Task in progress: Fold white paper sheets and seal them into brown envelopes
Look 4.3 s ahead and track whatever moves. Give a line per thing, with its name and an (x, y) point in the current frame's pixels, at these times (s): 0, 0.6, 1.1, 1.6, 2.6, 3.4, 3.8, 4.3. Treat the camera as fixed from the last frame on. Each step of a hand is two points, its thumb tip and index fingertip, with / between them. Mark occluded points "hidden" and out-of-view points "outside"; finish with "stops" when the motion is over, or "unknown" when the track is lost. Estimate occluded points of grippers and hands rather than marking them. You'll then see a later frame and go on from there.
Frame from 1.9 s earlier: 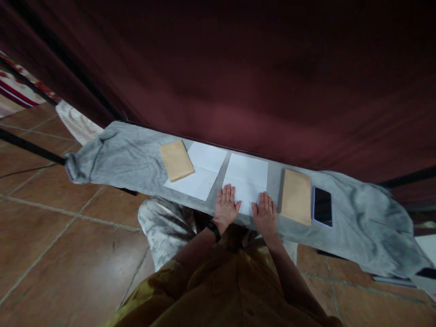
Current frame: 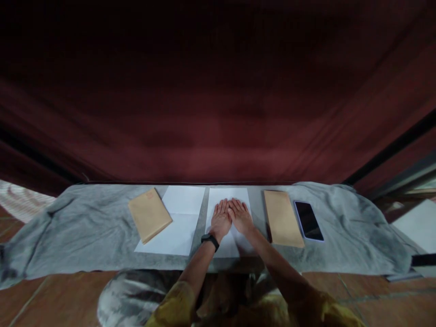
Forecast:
left hand: (229, 213)/(229, 203) (219, 203)/(214, 194) (222, 220)/(220, 208) (215, 244)/(211, 228) (206, 258)/(219, 246) (209, 251)/(214, 247) (209, 231)/(203, 218) (209, 230)/(207, 221)
right hand: (230, 211)/(228, 203) (238, 198)/(242, 190) (236, 218)/(237, 207) (244, 237)/(246, 222) (250, 255)/(245, 238) (261, 248)/(256, 240) (255, 225)/(252, 229) (253, 223)/(255, 216)

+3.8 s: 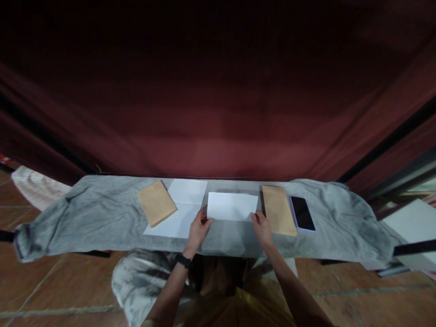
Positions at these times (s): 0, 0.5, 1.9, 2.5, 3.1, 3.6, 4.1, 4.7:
left hand: (211, 219)/(206, 207) (211, 218)/(209, 211) (224, 217)/(219, 206) (236, 212)/(233, 201) (222, 209)/(216, 200) stops
right hand: (252, 214)/(250, 218) (251, 213)/(253, 208) (235, 219)/(236, 207) (241, 220)/(243, 208) (240, 218)/(242, 207) (227, 206)/(228, 197) (238, 206)/(243, 197) (235, 225)/(236, 212)

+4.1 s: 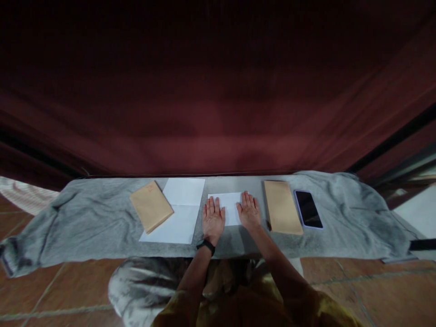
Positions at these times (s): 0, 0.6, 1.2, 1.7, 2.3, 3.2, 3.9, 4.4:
left hand: (222, 210)/(216, 199) (222, 209)/(216, 199) (232, 234)/(229, 219) (221, 236)/(212, 221) (231, 234)/(228, 220) (224, 205)/(217, 195) (226, 206)/(217, 196) (219, 215)/(209, 204)
right hand: (239, 205)/(243, 194) (236, 226)/(237, 212) (238, 233)/(238, 218) (244, 236)/(250, 219) (244, 232)/(247, 217) (235, 222)/(233, 210) (235, 205)/(238, 195) (244, 210)/(249, 198)

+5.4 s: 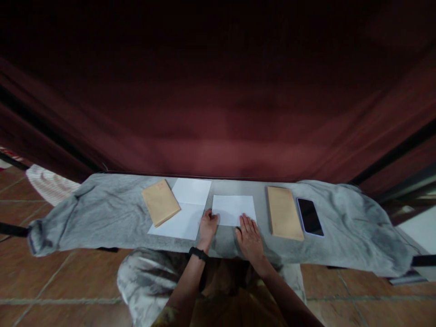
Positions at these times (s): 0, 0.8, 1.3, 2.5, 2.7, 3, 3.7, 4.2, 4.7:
right hand: (238, 231)/(239, 218) (258, 230)/(255, 220) (229, 222)/(225, 213) (243, 211)/(240, 202) (243, 205)/(243, 200) (250, 213)/(249, 213) (243, 225)/(243, 217) (234, 220)/(235, 209) (238, 220)/(244, 208)

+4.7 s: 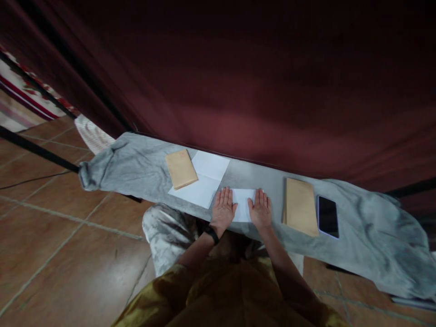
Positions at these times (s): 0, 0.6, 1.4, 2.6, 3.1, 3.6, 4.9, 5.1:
white paper sheet: (242, 205) (242, 205) (242, 205) (242, 196) (248, 200) stops
left hand: (237, 205)/(231, 192) (242, 213)/(244, 200) (234, 210)/(230, 196) (230, 200)/(227, 201) (233, 206)/(232, 205) (260, 208)/(261, 199) (239, 222)/(243, 208) (242, 213)/(244, 199)
right hand: (250, 201)/(258, 191) (242, 207)/(243, 198) (252, 212)/(258, 201) (263, 224)/(267, 208) (258, 219)/(257, 204) (245, 219)/(246, 208) (248, 199)/(249, 189) (254, 200)/(257, 190)

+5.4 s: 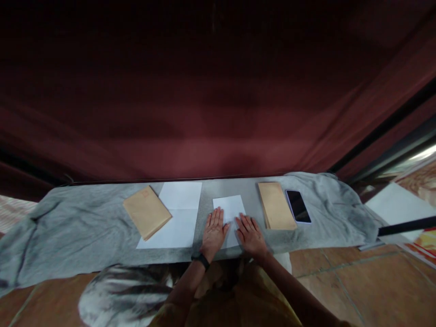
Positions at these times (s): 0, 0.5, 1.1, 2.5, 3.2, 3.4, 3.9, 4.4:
left hand: (227, 224)/(224, 210) (229, 250)/(231, 233) (228, 251)/(227, 233) (220, 244)/(227, 240) (216, 235)/(223, 231) (218, 232)/(220, 230) (217, 227)/(216, 219) (217, 226)/(214, 216)
right hand: (240, 231)/(237, 218) (247, 242)/(244, 227) (259, 254)/(250, 239) (252, 242)/(244, 229) (251, 232)/(245, 225) (249, 227)/(246, 227) (248, 223)/(247, 218) (246, 222)/(246, 213)

